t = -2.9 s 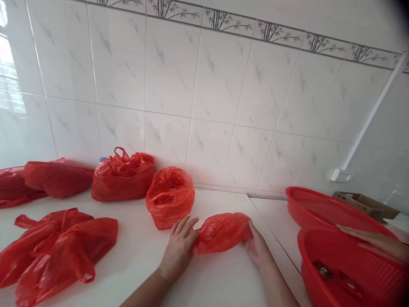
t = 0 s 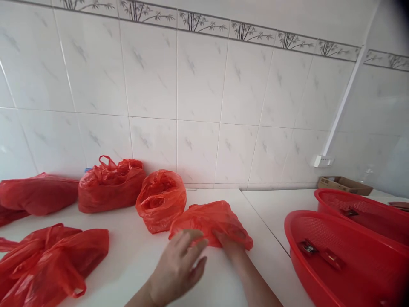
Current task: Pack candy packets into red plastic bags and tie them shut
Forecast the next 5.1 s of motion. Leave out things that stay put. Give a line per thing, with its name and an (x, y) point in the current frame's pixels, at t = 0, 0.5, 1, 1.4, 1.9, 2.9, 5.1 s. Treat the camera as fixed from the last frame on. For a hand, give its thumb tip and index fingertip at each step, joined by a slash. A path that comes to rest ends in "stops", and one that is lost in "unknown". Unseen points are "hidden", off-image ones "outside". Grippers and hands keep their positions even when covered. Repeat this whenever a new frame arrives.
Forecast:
red plastic bag: hidden (207, 236) (209, 257) (217, 256) (215, 261) (208, 251) hidden
left hand: (199, 250)/(207, 243) (199, 226)/(198, 217) unknown

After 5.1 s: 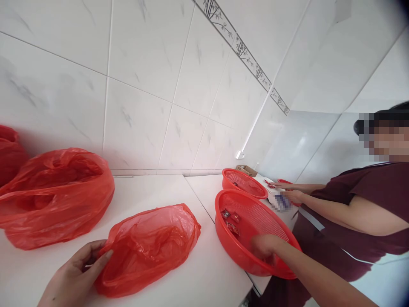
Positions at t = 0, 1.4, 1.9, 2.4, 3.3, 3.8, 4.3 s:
handful of red and dark candy packets: (231, 222) hidden hidden (220, 202) (151, 251) stops

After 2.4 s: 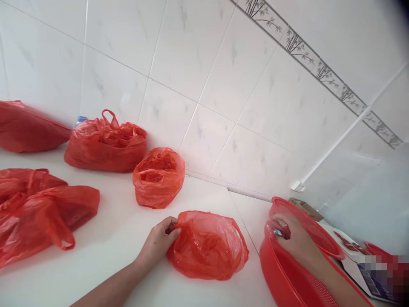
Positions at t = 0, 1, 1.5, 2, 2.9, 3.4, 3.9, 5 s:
red plastic bag: (208, 246) (207, 247) (205, 245) (207, 245) (203, 244) (205, 246) (207, 244) (214, 229)
handful of red and dark candy packets: (280, 229) (206, 244) (206, 244) (206, 244) (206, 244) (206, 244) (206, 244) hidden
red candy packets: hidden hidden hidden (287, 231) (201, 237) (201, 237) (201, 237) hidden
left hand: (179, 229)/(180, 232) (180, 229)/(181, 231) (183, 228)/(181, 227) (184, 228)/(183, 230) (182, 229)/(181, 228) (182, 229)/(181, 227) (181, 222)/(179, 224) (199, 183)/(199, 168)

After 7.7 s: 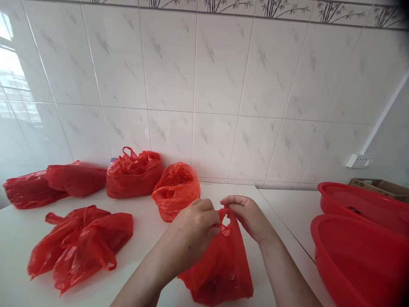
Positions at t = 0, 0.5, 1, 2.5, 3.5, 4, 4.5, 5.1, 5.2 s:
red plastic bag: (220, 266) (218, 257) (211, 264) (224, 249) (115, 219) (123, 217) stops
left hand: (213, 225)/(213, 240) (209, 266)/(211, 212) (209, 248)/(213, 254) (225, 277)/(229, 253) (125, 210)/(126, 196) (178, 179)/(176, 175) unknown
right hand: (229, 205)/(221, 203) (240, 243)/(221, 214) (218, 249)/(225, 252) unknown

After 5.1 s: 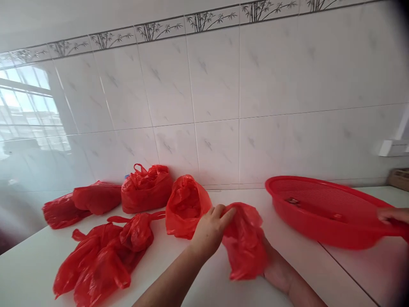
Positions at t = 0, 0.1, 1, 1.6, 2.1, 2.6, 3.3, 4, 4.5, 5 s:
red plastic bag: (244, 243) (237, 247) (224, 233) (230, 251) (229, 232) (226, 238) (234, 246) (234, 266) (237, 271) (239, 275)
left hand: (220, 223)/(234, 210) (220, 228)/(237, 210) (218, 234)/(215, 234) (223, 249)/(222, 259) (199, 239)/(203, 228) (217, 246)/(221, 237) (196, 244)/(195, 220) (209, 232)/(206, 233) (198, 287)/(202, 246) (215, 258)/(224, 248)
right hand: (253, 233)/(236, 236) (253, 240)/(241, 231) (252, 229)/(253, 221) (241, 245)/(239, 241) (264, 224)/(260, 230) (260, 236)/(243, 234) (259, 228)/(258, 227) (238, 267)/(233, 257) unknown

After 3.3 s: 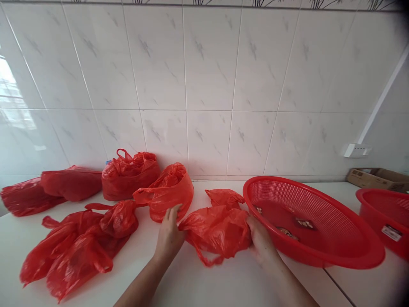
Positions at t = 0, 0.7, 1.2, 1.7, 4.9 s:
red plastic bag: (217, 230) (216, 247) (218, 251) (220, 254) (221, 252)
red and gold candy packets: (305, 223) (305, 223) (305, 223) (305, 223) (266, 200)
left hand: (181, 229)/(182, 208) (195, 218)/(191, 219) (183, 265)/(189, 228) (199, 241)/(208, 232) (191, 238)/(190, 224)
right hand: (241, 214)/(240, 213) (220, 248)/(215, 239) unknown

